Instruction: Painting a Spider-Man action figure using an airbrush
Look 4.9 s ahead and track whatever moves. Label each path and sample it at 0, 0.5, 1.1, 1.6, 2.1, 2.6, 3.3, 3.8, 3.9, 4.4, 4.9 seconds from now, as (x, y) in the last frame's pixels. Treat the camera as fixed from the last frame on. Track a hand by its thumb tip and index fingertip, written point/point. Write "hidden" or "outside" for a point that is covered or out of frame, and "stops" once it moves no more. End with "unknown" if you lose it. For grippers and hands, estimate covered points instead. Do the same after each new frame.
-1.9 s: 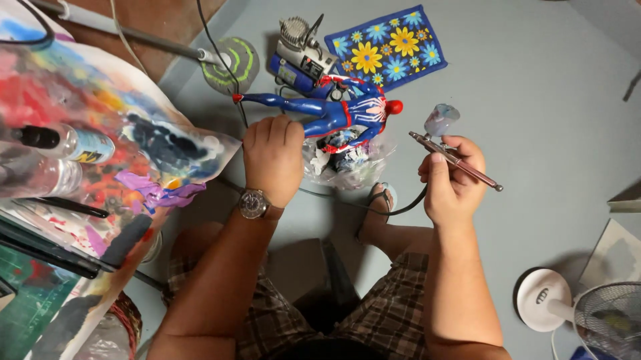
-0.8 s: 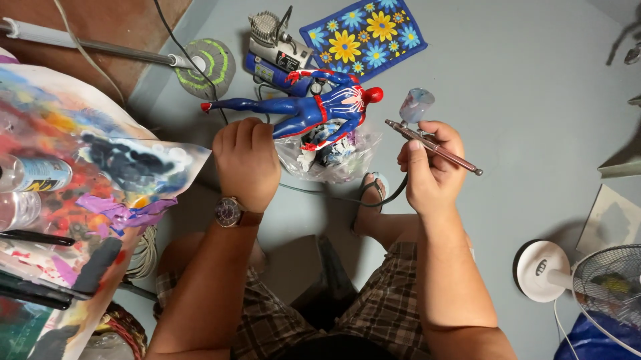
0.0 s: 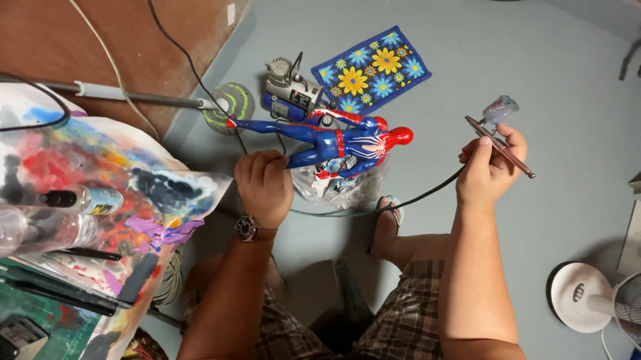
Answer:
Spider-Man action figure: (340, 143) (349, 148) (347, 144) (346, 138) (342, 134) (347, 138) (335, 137) (331, 139) (331, 140) (330, 138) (329, 130)
left hand: (273, 161)/(284, 163) (281, 166)/(293, 166) (282, 167)/(293, 164) (296, 166)/(294, 158) (300, 166)/(293, 155) (311, 177)/(306, 162) (316, 175)/(318, 170) (315, 176)/(317, 171) (314, 176)/(316, 171) (314, 176)/(315, 170) (312, 172)/(312, 165)

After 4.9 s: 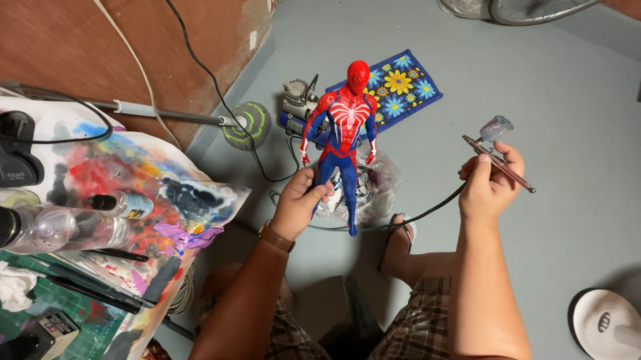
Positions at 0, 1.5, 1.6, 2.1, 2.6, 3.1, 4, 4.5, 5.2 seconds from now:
Spider-Man action figure: (342, 146) (368, 162) (367, 162) (368, 163) (368, 163) (367, 163) (369, 165) stops
airbrush with paint cup: (497, 161) (464, 197) (459, 197) (441, 196) (444, 193) (444, 193) (451, 190) stops
left hand: (324, 185)/(325, 179) (340, 205)/(342, 198) stops
right hand: (486, 157)/(497, 146) (447, 190)/(455, 175) (442, 191)/(449, 177) (424, 191)/(430, 179) (428, 188)/(436, 177) (427, 189)/(436, 178) (436, 184)/(446, 175) stops

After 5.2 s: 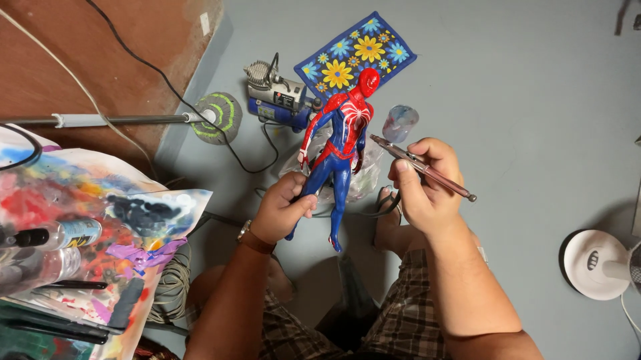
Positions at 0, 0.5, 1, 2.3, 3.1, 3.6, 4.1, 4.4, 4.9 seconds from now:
airbrush with paint cup: (420, 165) (421, 165) (420, 167) (421, 179) (418, 179) (422, 176) (420, 176) (419, 175) (432, 172)
left hand: (313, 197)/(314, 189) (315, 198)/(313, 190) (315, 198)/(313, 190) (319, 184)/(315, 175) (322, 187)/(315, 173) (326, 191)/(315, 175) (327, 191)/(315, 174) (324, 190)/(318, 179) (317, 190)/(320, 185)
right hand: (404, 160)/(413, 150) (404, 161)/(416, 150) (403, 163)/(412, 152) (402, 174)/(410, 158) (399, 174)/(411, 163) (403, 171)/(415, 160) (400, 171)/(414, 160) (400, 171)/(412, 160) (412, 166)/(421, 151)

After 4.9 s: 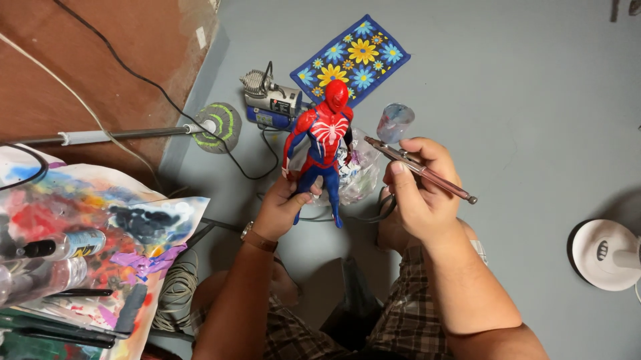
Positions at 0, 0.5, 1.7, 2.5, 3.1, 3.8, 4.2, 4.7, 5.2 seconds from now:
Spider-Man action figure: (322, 155) (324, 159) (323, 157) (322, 157) (316, 159) (311, 161) (299, 155) (285, 139) (269, 126)
airbrush with paint cup: (417, 167) (411, 170) (415, 168) (408, 172) (411, 177) (422, 177) (421, 175) (419, 171) (410, 155)
left hand: (312, 191)/(314, 187) (313, 194)/(317, 191) (311, 194)/(313, 189) (310, 194)/(313, 187) (312, 193)/(313, 190) (305, 195)/(307, 182) (299, 190)/(299, 175) (283, 174)/(284, 169) (271, 168)/(273, 162)
right hand: (398, 163)/(405, 148) (395, 166)/(405, 155) (396, 164)/(405, 152) (390, 168)/(399, 156) (393, 174)/(407, 158) (402, 175)/(417, 155) (402, 175)/(411, 153) (401, 168)/(408, 148) (393, 154)/(400, 136)

